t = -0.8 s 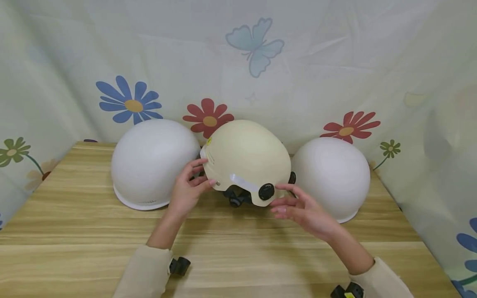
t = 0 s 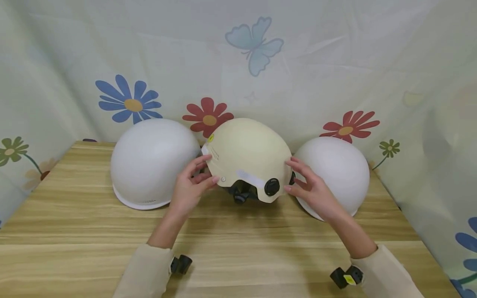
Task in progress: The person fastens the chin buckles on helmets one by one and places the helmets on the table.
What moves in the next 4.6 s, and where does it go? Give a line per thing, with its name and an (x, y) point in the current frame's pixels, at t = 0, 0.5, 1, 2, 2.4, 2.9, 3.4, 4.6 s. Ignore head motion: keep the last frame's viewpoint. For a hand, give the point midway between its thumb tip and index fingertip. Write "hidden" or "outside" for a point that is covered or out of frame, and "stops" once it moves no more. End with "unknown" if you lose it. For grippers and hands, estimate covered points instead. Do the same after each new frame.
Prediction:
cream helmet with chin strap: (248, 160) (250, 155) (251, 150) (253, 147) (253, 148) (257, 148) (262, 161) (256, 168)
left hand: (212, 165) (215, 156) (223, 145) (237, 141) (238, 143) (228, 146) (221, 167) (204, 157)
right hand: (280, 173) (282, 169) (283, 164) (280, 167) (280, 169) (287, 167) (296, 169) (292, 175)

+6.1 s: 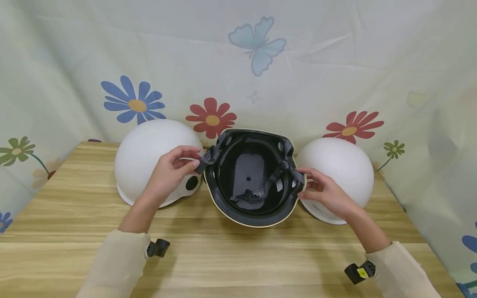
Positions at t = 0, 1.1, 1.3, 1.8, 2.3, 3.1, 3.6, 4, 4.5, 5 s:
cream helmet with chin strap: (250, 177) (251, 177) (251, 177) (250, 180) (251, 179) (252, 177) (252, 177) (251, 179) (255, 180) (259, 183)
left hand: (197, 157) (208, 157) (210, 160) (209, 156) (212, 153) (210, 164) (209, 166) (210, 170) (214, 175) (217, 179)
right hand: (290, 182) (290, 183) (290, 183) (291, 184) (291, 183) (289, 182) (287, 166) (266, 175) (259, 189) (258, 195)

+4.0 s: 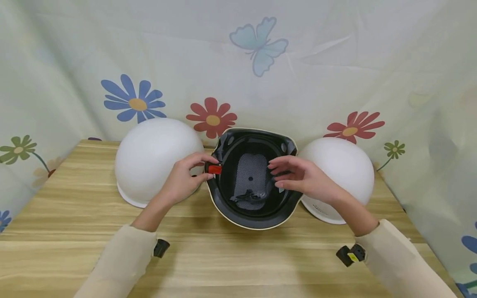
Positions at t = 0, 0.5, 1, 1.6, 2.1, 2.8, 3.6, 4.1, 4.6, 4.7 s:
cream helmet with chin strap: (253, 178) (257, 179) (261, 182) (266, 187) (265, 187) (254, 179) (256, 176) stops
left hand: (211, 169) (215, 174) (218, 178) (225, 184) (223, 184) (212, 177) (224, 164) (238, 170) (243, 175) (243, 176)
right hand: (268, 174) (260, 188) (259, 194) (262, 201) (263, 203) (267, 194) (275, 172) (269, 172) (262, 174) (261, 176)

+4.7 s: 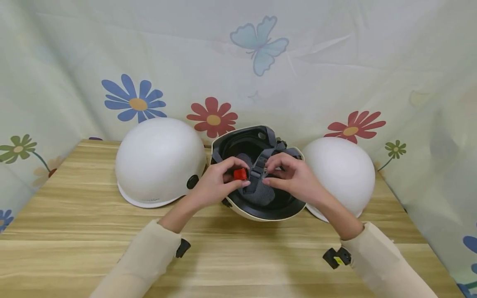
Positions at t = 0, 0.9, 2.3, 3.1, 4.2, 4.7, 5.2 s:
left hand: (243, 176) (238, 173) (231, 168) (237, 172) stops

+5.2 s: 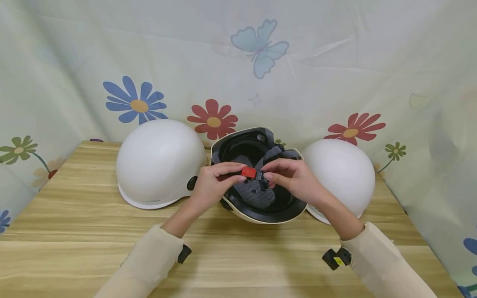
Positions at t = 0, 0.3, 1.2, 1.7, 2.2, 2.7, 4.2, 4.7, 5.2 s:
cream helmet with chin strap: (257, 175) (256, 175) (256, 174) (256, 174) (255, 172) (257, 177) (258, 174) (252, 168) (260, 166)
left hand: (240, 173) (240, 173) (238, 171) (237, 170) (240, 171) (222, 175) (210, 184) (207, 178) (218, 174)
right hand: (259, 174) (259, 179) (257, 178) (254, 179) (252, 178) (266, 189) (253, 215) (259, 180) (276, 160)

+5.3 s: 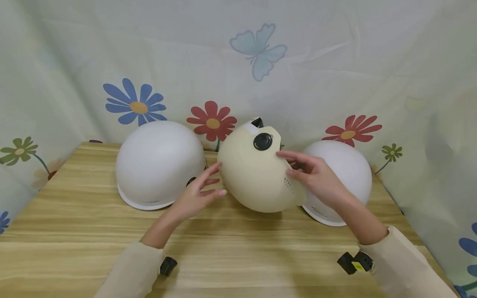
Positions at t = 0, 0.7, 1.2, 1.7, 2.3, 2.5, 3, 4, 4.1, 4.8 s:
cream helmet with chin strap: (260, 168) (262, 169) (264, 169) (267, 172) (267, 174) (269, 173) (272, 170) (259, 173) (257, 174) (250, 173)
left hand: (219, 176) (222, 177) (223, 178) (224, 176) (224, 177) (224, 177) (227, 169) (221, 175) stops
right hand: (276, 162) (284, 167) (288, 165) (294, 159) (293, 161) (296, 160) (306, 158) (291, 177) (288, 180) (280, 185)

